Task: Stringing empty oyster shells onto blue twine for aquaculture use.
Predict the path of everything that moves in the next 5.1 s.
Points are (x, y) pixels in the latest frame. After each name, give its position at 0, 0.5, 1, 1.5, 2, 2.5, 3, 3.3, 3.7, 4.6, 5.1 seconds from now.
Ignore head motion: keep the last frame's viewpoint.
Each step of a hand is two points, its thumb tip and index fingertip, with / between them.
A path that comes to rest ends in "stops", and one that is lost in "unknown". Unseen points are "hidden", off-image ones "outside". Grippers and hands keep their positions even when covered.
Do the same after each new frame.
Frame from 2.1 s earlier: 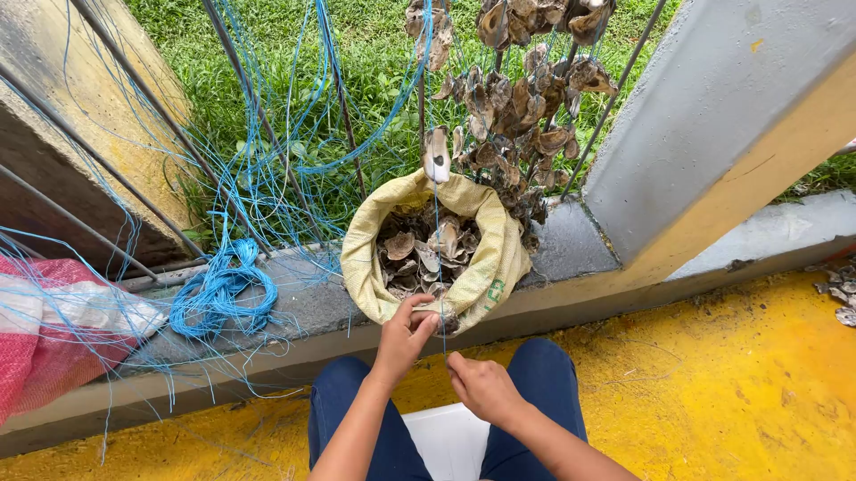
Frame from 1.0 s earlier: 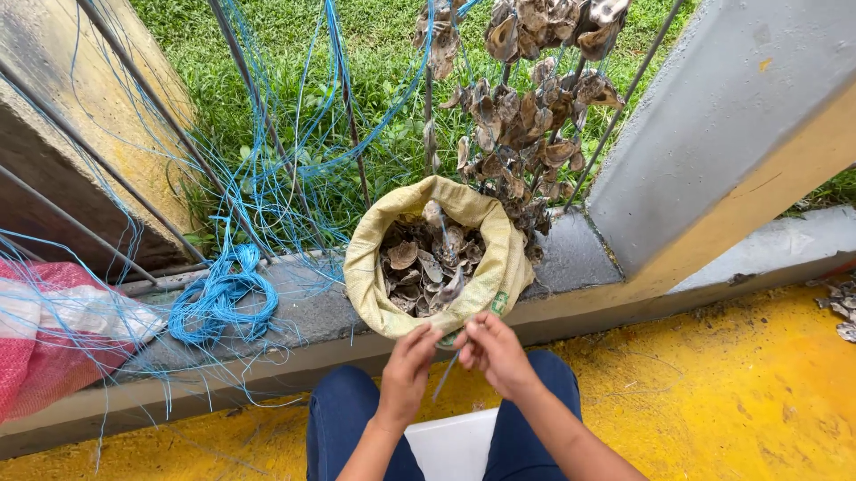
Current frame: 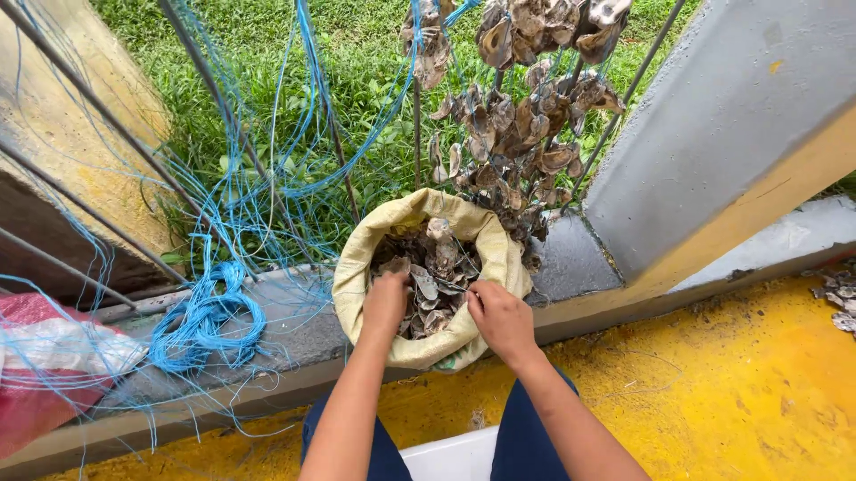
blue twine strung with oyster shells: (447, 254) (447, 254) (441, 255) (444, 255) (445, 257) (445, 261) (445, 275) (439, 283) (433, 287) (449, 292) (435, 288)
small ragged oyster shell: hidden (419, 282) (416, 291) (401, 291) (413, 301) (430, 325) (442, 387) (444, 413) (455, 435) (460, 445) (463, 414)
left hand: (405, 290)/(405, 278) (403, 277)/(409, 270) (395, 274)/(414, 274) (379, 282)/(404, 274) (391, 287)/(410, 283) (413, 319)/(421, 317) (434, 387)/(435, 384) (443, 416)/(441, 414) (452, 442)/(449, 435) (453, 429)/(453, 414) (456, 402)/(459, 391)
right hand: (469, 294)/(474, 292) (464, 287)/(463, 282) (445, 292)/(444, 284) (439, 298)/(440, 293) (431, 303)/(431, 295) (446, 318)/(446, 320) (452, 389)/(448, 374) (452, 413)/(449, 404) (459, 422)/(451, 408) (459, 430)/(460, 427) (467, 418)/(470, 411)

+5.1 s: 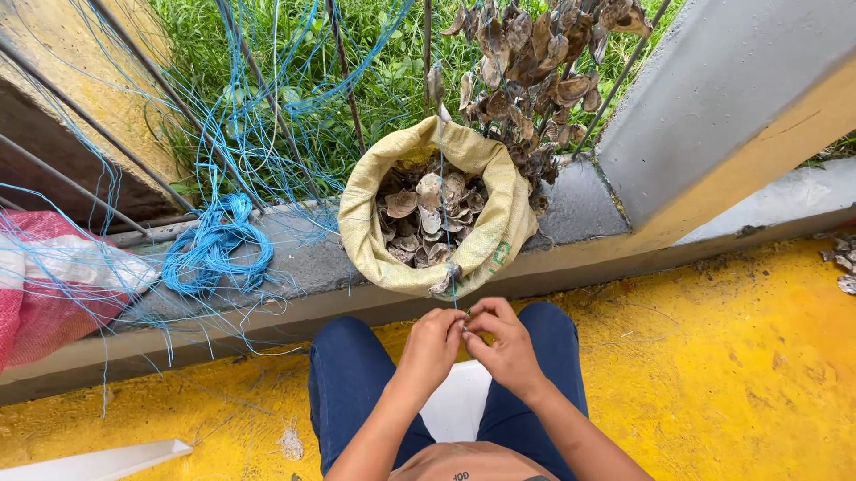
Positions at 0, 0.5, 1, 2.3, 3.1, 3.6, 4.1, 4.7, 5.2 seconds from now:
blue twine strung with oyster shells: (443, 214) (439, 204) (440, 210) (443, 210) (428, 205) (440, 202) (441, 203) (442, 209) (444, 211)
small ragged oyster shell: (464, 334) (472, 323) (448, 313) (453, 335) (451, 338) (445, 332) (459, 320) (450, 316) (445, 334)
left hand: (458, 323)/(461, 314) (454, 306)/(456, 296) (442, 303)/(441, 302) (443, 342)/(446, 331) (440, 315)/(442, 311) (450, 301)/(452, 289) (454, 295)/(454, 290) (449, 304)/(449, 302) (446, 330)/(443, 309)
right hand: (468, 337)/(471, 331) (471, 299)/(466, 295) (451, 325)/(454, 312) (446, 358)/(454, 360) (453, 303)/(450, 306) (457, 308)/(459, 302) (465, 296)/(466, 289) (457, 312)/(462, 311) (451, 337)/(457, 346)

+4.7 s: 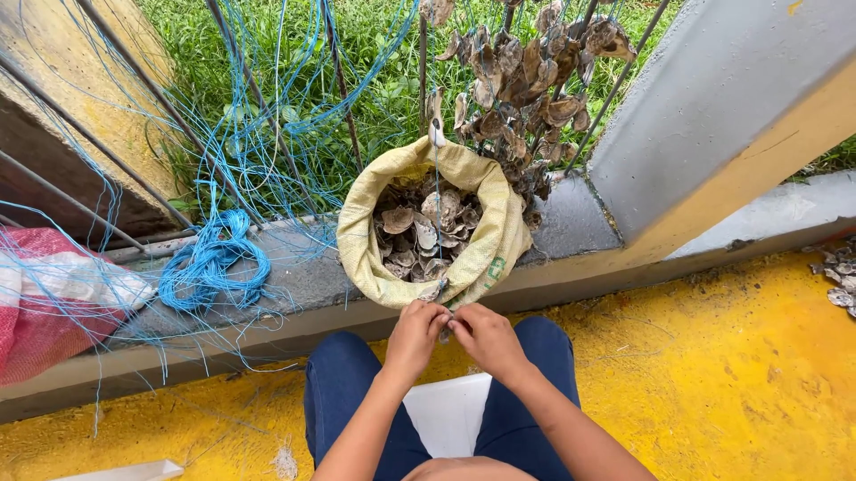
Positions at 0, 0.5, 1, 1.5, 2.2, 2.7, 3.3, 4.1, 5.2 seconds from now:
blue twine strung with oyster shells: (437, 223) (439, 225) (439, 228) (439, 226) (451, 228) (469, 217) (559, 156) (498, 135) (498, 135)
small ragged oyster shell: (447, 329) (442, 347) (446, 332) (453, 339) (499, 363) (551, 366) (605, 222) hidden hidden
single strand of blue twine: hidden hidden hidden hidden hidden hidden hidden (477, 58) (536, 125)
bunch of loose blue twine strands: (366, 81) (366, 81) (366, 81) (366, 81) (366, 81) (366, 81) (366, 81) (402, 9) (269, 29)
left hand: (445, 317)/(445, 315) (443, 342)/(440, 322) (435, 346)/(433, 335) (446, 344)/(442, 339) (485, 360)/(483, 354) (536, 376)/(532, 370) (449, 95)/(429, 56) (407, 90)/(417, 92) (278, 123)/(270, 131)
right hand: (453, 325)/(458, 323) (448, 350)/(454, 359) (445, 351)/(452, 354) (444, 351)/(450, 362) (506, 331)/(506, 332) (523, 318)/(525, 326) (614, 222)/(615, 226) (485, 56)/(480, 62) (561, 184)/(557, 198)

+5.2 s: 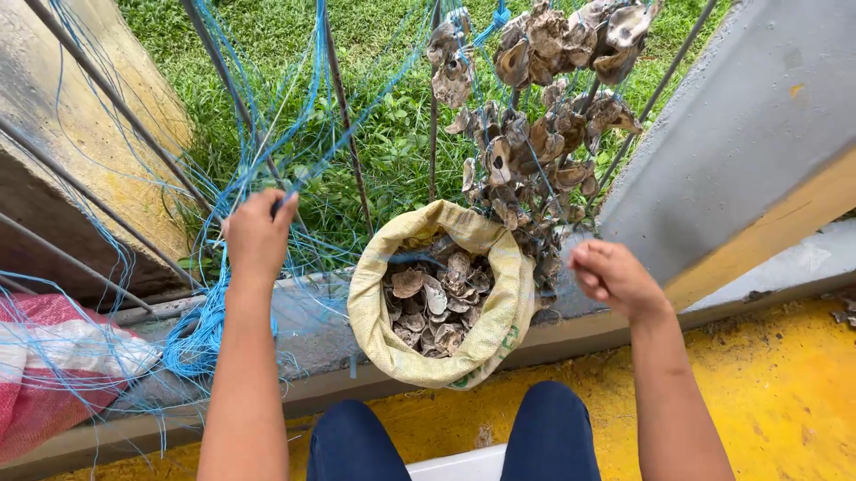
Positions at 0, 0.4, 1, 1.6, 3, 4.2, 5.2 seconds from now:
oval oyster shell with a dark spot: hidden hidden hidden hidden (453, 289) (461, 293) (460, 254)
single strand of blue twine: (551, 194) (552, 203) (552, 318) (523, 311) (561, 292) (556, 308) (429, 296)
bunch of loose blue twine strands: (308, 176) (385, 162) stops
left hand: (296, 197)/(288, 202) (242, 292)/(233, 294) (366, 337)/(370, 318) (439, 305)/(432, 309) (430, 277)/(436, 283) (444, 296)/(450, 289) (261, 369)/(260, 352)
right hand: (578, 252)/(574, 266) (614, 331)/(604, 337) (576, 294)/(560, 297) (511, 302)/(512, 284) (468, 301)/(471, 296) (454, 308)/(468, 295) (476, 259)/(478, 238)

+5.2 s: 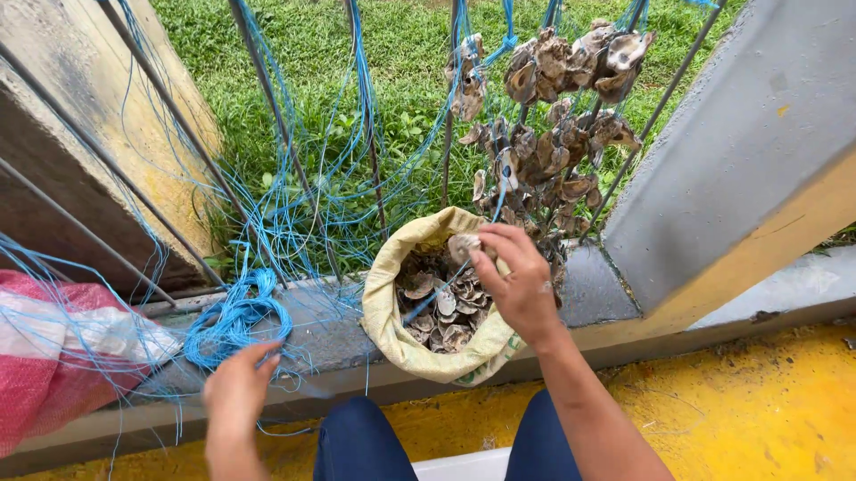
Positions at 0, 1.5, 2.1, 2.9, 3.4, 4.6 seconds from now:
oval oyster shell with a dark spot: (464, 247) (471, 80) (473, 74) (487, 70) (480, 70) (471, 51)
single strand of blue twine: (435, 291) (474, 232) (434, 145) (466, 77) (468, 78) (492, 72)
left hand: (275, 359)/(275, 343) (458, 298)/(464, 281) (474, 125)/(459, 93) outside outside/(481, 1) outside
right hand: (478, 251)/(481, 233) (477, 60)/(478, 51) (480, 46)/(482, 41) (480, 27)/(490, 21) (496, 8)/outside (501, 77)/(504, 75)

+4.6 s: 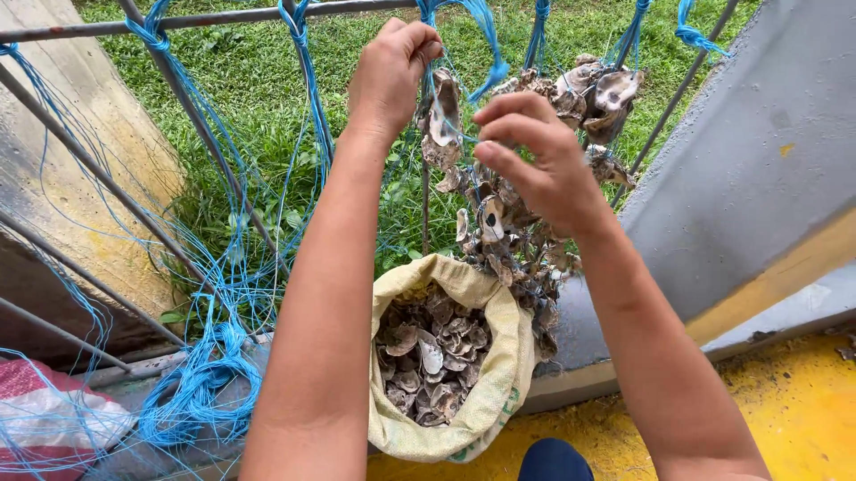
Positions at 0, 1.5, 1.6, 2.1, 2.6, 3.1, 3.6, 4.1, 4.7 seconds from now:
single strand of blue twine: (468, 138) (548, 208) (557, 191) (555, 213) (527, 233) (485, 264) (483, 266) (484, 270) (486, 281)
left hand: (439, 41)/(433, 44) (443, 53)/(443, 55) (440, 50)/(441, 54) (440, 60)/(443, 65) (445, 71)/(449, 68) (440, 112)/(434, 103) (435, 115)/(432, 104) (420, 242)/(418, 228) (478, 408)/(476, 390)
right hand: (478, 154)/(482, 148) (692, 257)/(654, 252) (724, 270)/(695, 275) (734, 315)/(719, 333) (692, 372)/(677, 381) (567, 416)/(555, 423) (560, 420)/(549, 427) (523, 416)/(515, 418) (510, 366)/(483, 369)

